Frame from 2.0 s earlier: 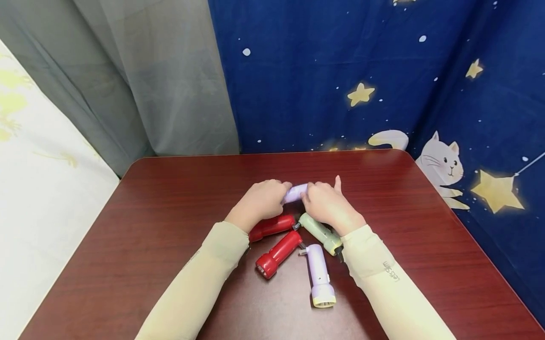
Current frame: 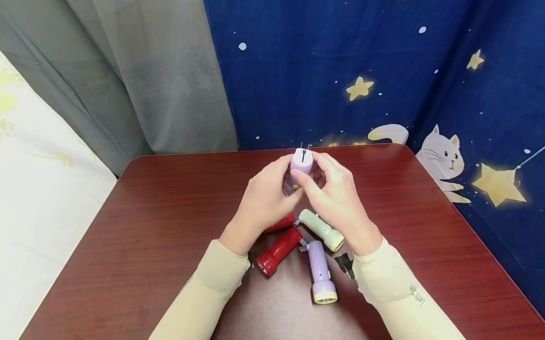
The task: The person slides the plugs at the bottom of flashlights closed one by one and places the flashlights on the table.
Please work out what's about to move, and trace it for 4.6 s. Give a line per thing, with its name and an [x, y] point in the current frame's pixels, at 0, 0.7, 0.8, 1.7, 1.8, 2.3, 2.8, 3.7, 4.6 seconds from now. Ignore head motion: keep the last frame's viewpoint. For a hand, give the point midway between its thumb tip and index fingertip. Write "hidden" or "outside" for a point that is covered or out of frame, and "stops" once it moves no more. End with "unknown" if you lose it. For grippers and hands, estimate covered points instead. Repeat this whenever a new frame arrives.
purple flashlight: [300, 168] [293, 171] [294, 171] [294, 174] [294, 174] [294, 173] [289, 164] stops
left hand: [296, 174] [291, 174] [292, 174] [293, 176] [293, 175] [293, 174] [286, 166] stops

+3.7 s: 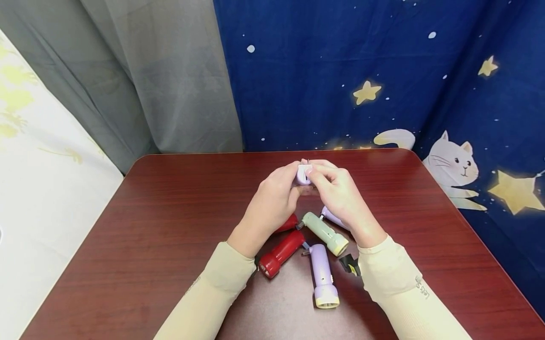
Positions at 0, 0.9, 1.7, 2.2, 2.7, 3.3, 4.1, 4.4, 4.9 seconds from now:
purple flashlight: [303, 176] [303, 174] [301, 173] [300, 167] [280, 181] [209, 184] [188, 190] stops
left hand: [299, 176] [299, 178] [297, 175] [294, 168] [273, 166] [203, 170] [182, 181] stops
right hand: [299, 169] [298, 172] [296, 171] [297, 163] [294, 180] [301, 196] [301, 201] stops

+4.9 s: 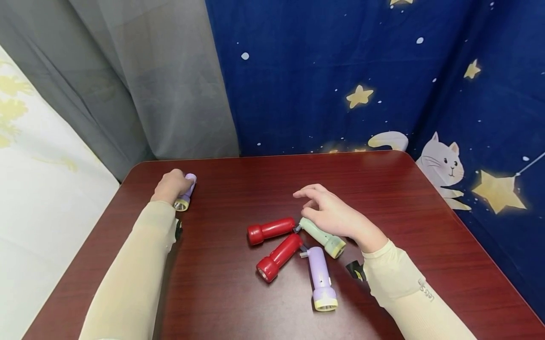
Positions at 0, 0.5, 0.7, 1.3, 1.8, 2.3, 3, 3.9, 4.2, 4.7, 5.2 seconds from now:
pale green flashlight: [323, 237] [323, 237] [323, 237] [323, 237] [321, 236] [320, 235] [319, 222] [312, 196] [305, 191] [295, 189] [294, 187]
left hand: [182, 183] [184, 180] [191, 171] [238, 161] [258, 180] [264, 185] [273, 190] [298, 197] [300, 195] [295, 189] [293, 185]
right hand: [294, 204] [298, 206] [298, 208] [306, 224] [307, 228] [307, 225] [309, 211] [307, 182] [299, 187] stops

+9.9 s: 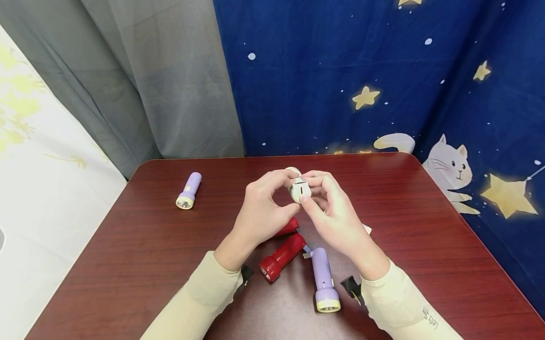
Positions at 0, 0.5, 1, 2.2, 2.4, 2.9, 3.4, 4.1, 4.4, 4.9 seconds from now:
pale green flashlight: [298, 187] [299, 187] [294, 188] [216, 166] [209, 173] [211, 185] [211, 189] stops
left hand: [294, 195] [294, 195] [292, 189] [216, 145] [211, 155] [211, 172] [211, 179] [214, 182] [212, 181] [207, 181]

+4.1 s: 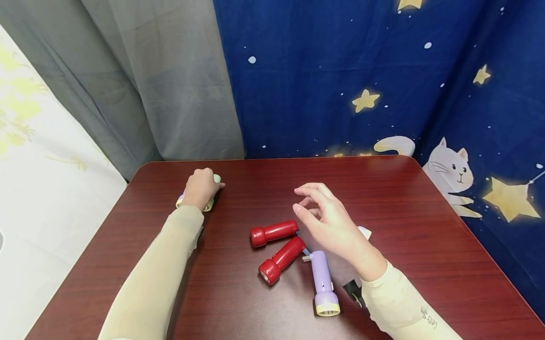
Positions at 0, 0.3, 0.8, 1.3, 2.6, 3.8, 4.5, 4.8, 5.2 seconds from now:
purple flashlight: [323, 283] [323, 283] [323, 283] [323, 283] [324, 284] [315, 213] [295, 176] [294, 168] [300, 175]
left hand: [214, 185] [212, 183] [207, 183] [207, 183] [200, 152] [301, 204] [295, 176] [294, 170] [297, 176]
right hand: [289, 201] [289, 201] [290, 202] [300, 232] [317, 263] [309, 196] [296, 166] [298, 161] [302, 168]

